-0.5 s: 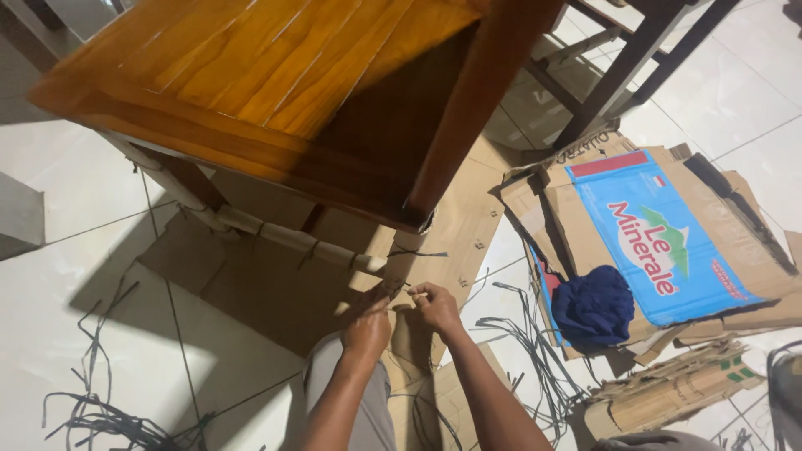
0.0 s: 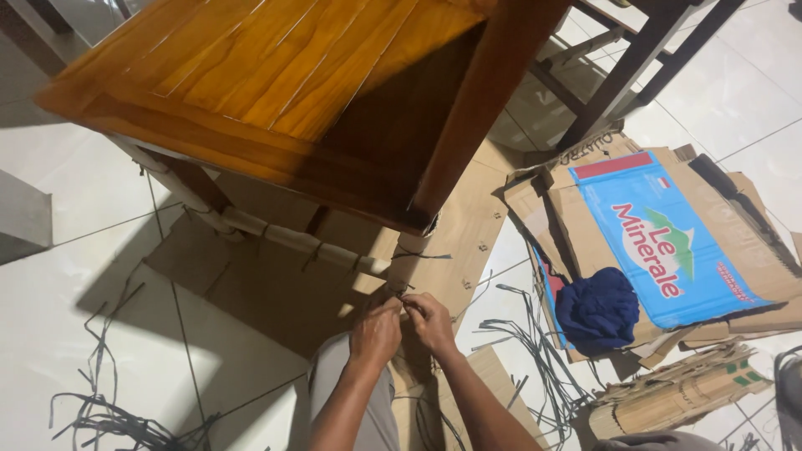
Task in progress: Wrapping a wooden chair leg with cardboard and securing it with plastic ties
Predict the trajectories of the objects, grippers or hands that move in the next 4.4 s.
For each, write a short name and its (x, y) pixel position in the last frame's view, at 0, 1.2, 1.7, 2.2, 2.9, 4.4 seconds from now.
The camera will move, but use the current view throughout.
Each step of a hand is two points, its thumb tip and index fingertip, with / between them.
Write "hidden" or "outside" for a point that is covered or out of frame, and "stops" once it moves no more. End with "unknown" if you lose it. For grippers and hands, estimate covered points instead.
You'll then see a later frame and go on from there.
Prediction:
left hand: (395, 312)/(398, 312) (398, 302)/(400, 309) (400, 285)/(399, 294) (396, 303)/(400, 320) (400, 291)/(401, 302) (409, 310)/(403, 310)
right hand: (404, 307)/(400, 300) (406, 298)/(410, 293) (406, 301)/(403, 298) (403, 302)/(402, 297) (406, 302)/(403, 299) (426, 312)/(430, 317)

